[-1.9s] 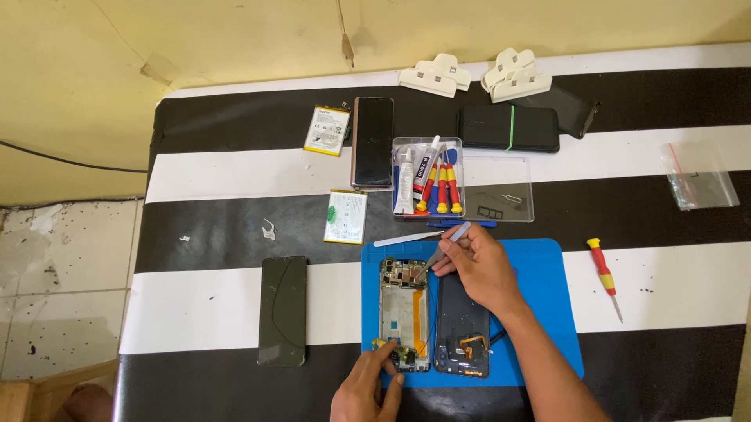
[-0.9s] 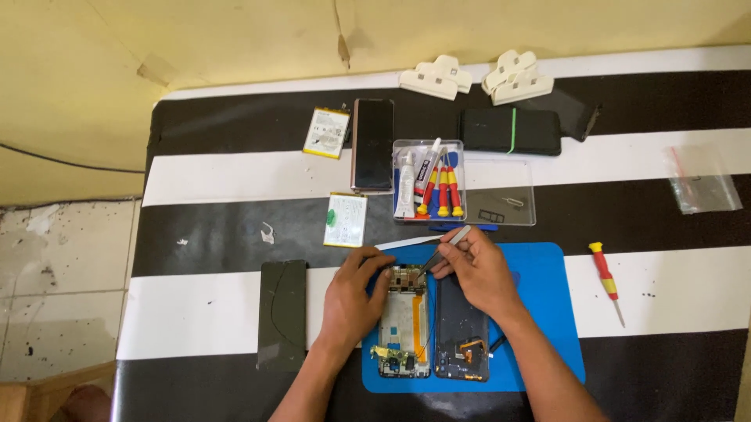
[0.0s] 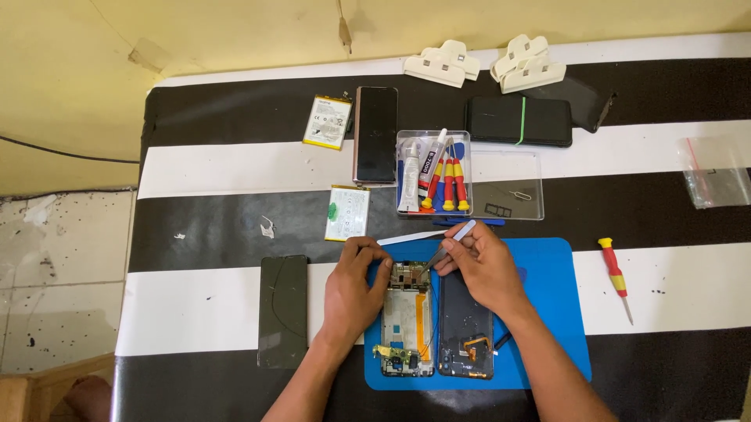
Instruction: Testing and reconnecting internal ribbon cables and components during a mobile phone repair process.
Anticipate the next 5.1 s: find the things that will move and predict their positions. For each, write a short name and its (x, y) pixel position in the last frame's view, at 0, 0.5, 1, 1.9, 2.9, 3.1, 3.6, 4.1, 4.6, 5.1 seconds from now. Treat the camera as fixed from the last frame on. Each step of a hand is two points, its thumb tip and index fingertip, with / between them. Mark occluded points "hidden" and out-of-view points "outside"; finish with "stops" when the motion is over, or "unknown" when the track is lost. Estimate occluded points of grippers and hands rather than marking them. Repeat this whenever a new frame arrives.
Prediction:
left hand: (388, 258)/(388, 261) (388, 260)/(389, 261) (389, 264)/(389, 266) (391, 264)/(392, 263) (400, 276)/(404, 264) (400, 276)/(404, 265) (400, 275)/(403, 264) (400, 276)/(403, 264) (399, 277)/(402, 260) (399, 298)/(400, 254)
right hand: (448, 242)/(446, 236) (446, 243)/(445, 237) (444, 244)/(443, 236) (452, 244)/(455, 239) (456, 245)/(458, 238) (456, 244)/(458, 239) (456, 243)/(457, 238) (457, 244)/(457, 239) (453, 246)/(455, 241) (453, 258)/(456, 248)

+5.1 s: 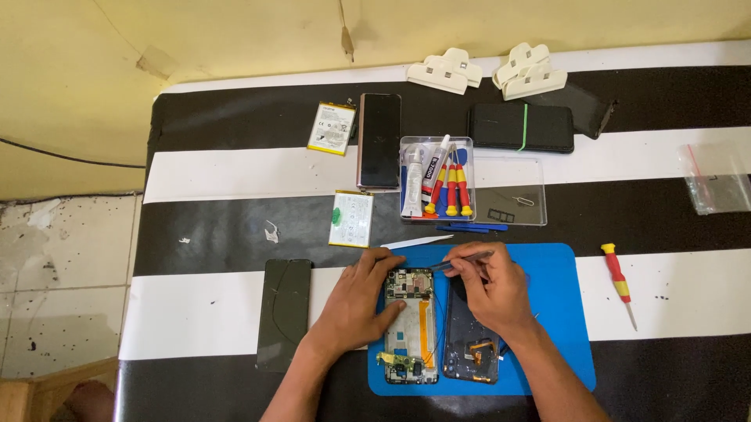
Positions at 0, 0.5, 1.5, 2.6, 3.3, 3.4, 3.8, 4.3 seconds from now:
metal tweezers: (461, 260) (566, 276) (570, 301) (396, 288) (379, 269) stops
small black screwdriver: (507, 347) (507, 347) (533, 356) (450, 315) (457, 268) (460, 266) (455, 270) (450, 274)
left hand: (403, 303)/(403, 259) (404, 297)/(403, 263) (406, 296)/(405, 263) (420, 304)/(430, 298) (383, 263)/(389, 267) (374, 260)/(384, 262) (373, 261)/(383, 267) (377, 265)/(385, 274)
right hand: (456, 264)/(460, 254) (568, 268)/(581, 237) (532, 358)/(528, 347) (425, 317)/(420, 303) (453, 277)/(452, 266) (456, 274)/(455, 263) (456, 273)/(451, 266) (449, 277)/(446, 274)

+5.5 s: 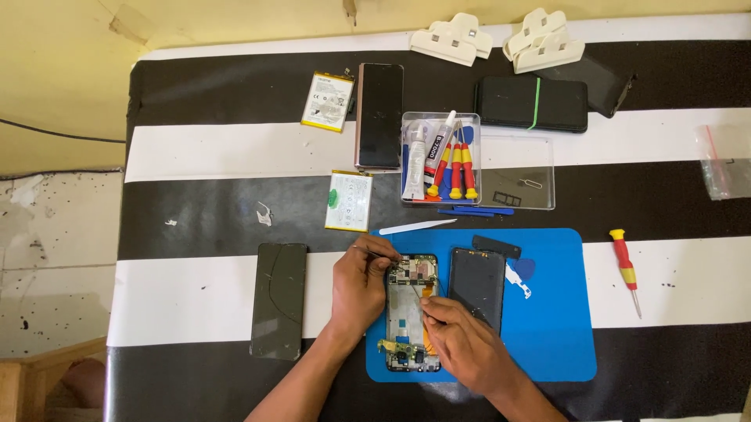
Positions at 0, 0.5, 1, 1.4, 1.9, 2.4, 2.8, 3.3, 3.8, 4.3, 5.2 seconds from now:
small black screwdriver: (425, 305) (425, 306) (427, 305) (444, 306) (456, 293) (448, 288) (451, 288) (455, 283) (451, 285) (460, 280) (455, 278)
left hand: (383, 252)/(391, 257) (383, 252)/(392, 258) (383, 253)/(393, 258) (385, 255)/(391, 254) (386, 263)/(396, 255) (390, 263)/(398, 259) (392, 264)/(397, 260) (395, 259)/(399, 256) stops
right hand: (421, 331)/(434, 331) (421, 333)/(431, 329) (422, 333)/(433, 325) (436, 318)/(440, 298) (448, 299)/(456, 255) (438, 292)/(442, 265) (443, 295)/(448, 265) (449, 289)/(455, 261) (447, 285)/(450, 255) (457, 282)/(460, 251) (446, 284)/(452, 257)

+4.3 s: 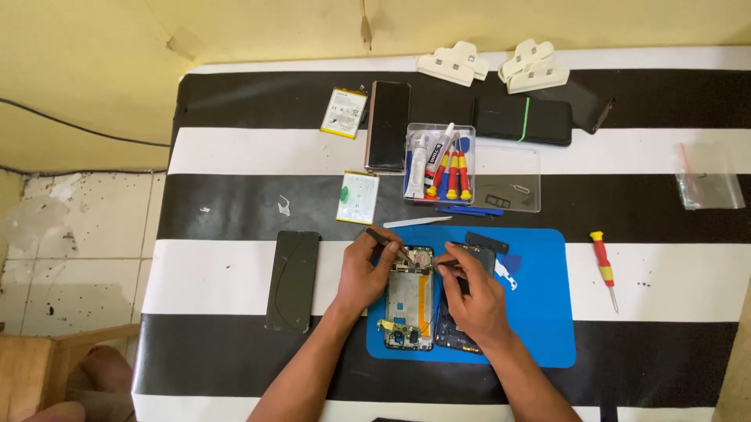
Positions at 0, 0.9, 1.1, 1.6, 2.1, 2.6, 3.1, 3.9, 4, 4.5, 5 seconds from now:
small black screwdriver: (451, 266) (446, 266) (446, 264) (441, 270) (446, 283) (448, 282) (431, 291) stops
right hand: (448, 269)/(451, 240) (439, 272)/(445, 248) (438, 270)/(444, 246) (436, 270)/(437, 246) (442, 293)/(446, 272) (438, 289)/(443, 269) (421, 295)/(428, 285) (424, 294)/(434, 285) stops

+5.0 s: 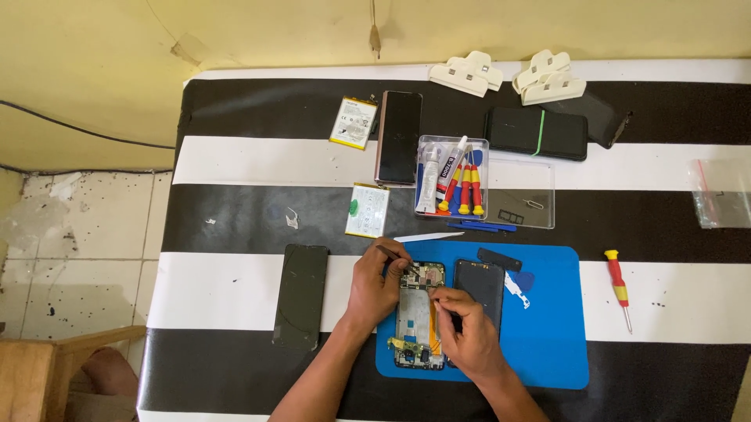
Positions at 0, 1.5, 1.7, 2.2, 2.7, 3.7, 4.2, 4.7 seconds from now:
small black screwdriver: (445, 309) (426, 314) (427, 314) (428, 314) (445, 317) (465, 258) (464, 263) (465, 265)
right hand: (437, 314)/(446, 305) (420, 321)/(425, 314) (419, 321)/(426, 314) (420, 322)/(428, 315) (434, 320)/(444, 312) (462, 261)/(462, 250) (458, 263)/(457, 251) (457, 264)/(456, 253)

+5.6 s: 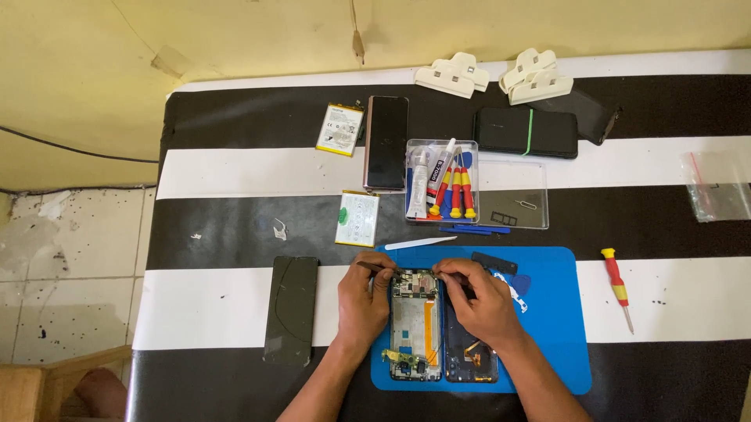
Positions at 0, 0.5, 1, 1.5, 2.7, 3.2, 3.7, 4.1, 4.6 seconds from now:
metal tweezers: (377, 267) (388, 292) (390, 309) (391, 318) stops
small black screwdriver: (453, 278) (455, 281) (458, 280) (457, 278) (445, 328) stops
left hand: (385, 265)/(390, 268) (393, 291)/(401, 289) (395, 302)/(404, 304) (396, 307)/(403, 314) stops
right hand: (446, 275)/(442, 263) (444, 280)/(439, 269) (444, 278)/(439, 265) (445, 278)/(440, 264) (437, 339)/(440, 326) (434, 337)/(438, 322) stops

